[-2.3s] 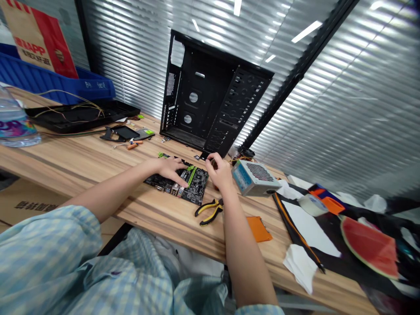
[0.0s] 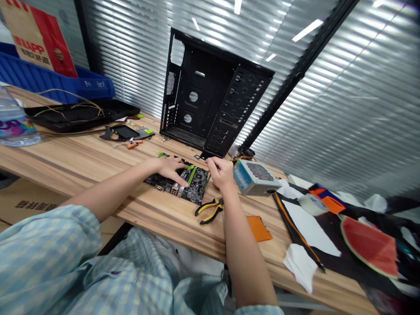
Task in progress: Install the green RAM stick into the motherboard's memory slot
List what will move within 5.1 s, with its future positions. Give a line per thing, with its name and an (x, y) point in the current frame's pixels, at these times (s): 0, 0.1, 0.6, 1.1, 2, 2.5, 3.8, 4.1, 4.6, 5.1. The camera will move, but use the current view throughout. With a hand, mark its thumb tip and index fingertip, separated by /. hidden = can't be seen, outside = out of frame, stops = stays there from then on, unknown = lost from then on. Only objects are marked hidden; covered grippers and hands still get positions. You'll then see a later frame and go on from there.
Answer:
green RAM stick: (209, 178) (209, 178) (208, 180) (207, 180) (207, 173) (205, 173) (206, 172) (205, 172) (202, 173) (200, 173)
right hand: (209, 160)/(205, 168) (212, 159)/(206, 167) (211, 160)/(205, 170) (213, 161)/(203, 170) (219, 156)/(209, 159) (216, 155)/(207, 159) (217, 152)/(210, 159) (215, 152)/(208, 159) (208, 154)/(200, 162) (203, 156)/(195, 164)

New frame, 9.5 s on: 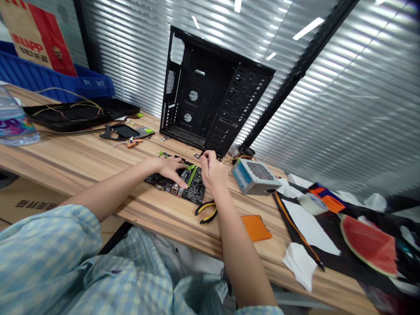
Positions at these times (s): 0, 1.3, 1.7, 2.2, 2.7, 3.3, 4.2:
right hand: (202, 157)/(201, 156) (206, 156)/(201, 162) (212, 155)/(205, 161) (205, 157)/(200, 163) (206, 156)/(200, 161) (209, 154)/(203, 158) (210, 153)/(207, 153)

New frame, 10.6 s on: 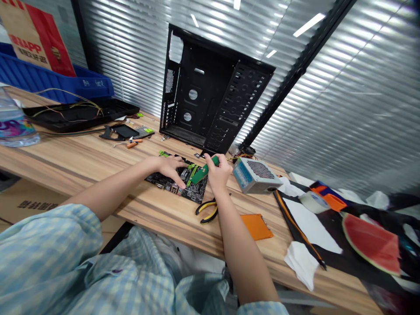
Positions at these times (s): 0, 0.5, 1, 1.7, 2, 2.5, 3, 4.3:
right hand: (207, 154)/(211, 161) (213, 152)/(214, 160) (210, 153)/(212, 160) (205, 155)/(209, 161) (207, 154)/(209, 161) (201, 158)/(203, 163) (201, 159)/(204, 165) (205, 155)/(208, 162)

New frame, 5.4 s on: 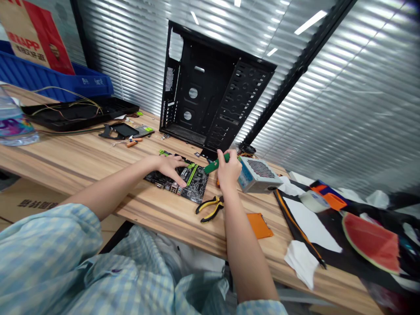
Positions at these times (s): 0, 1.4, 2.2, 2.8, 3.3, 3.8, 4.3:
green RAM stick: (216, 164) (215, 166) (213, 169) stops

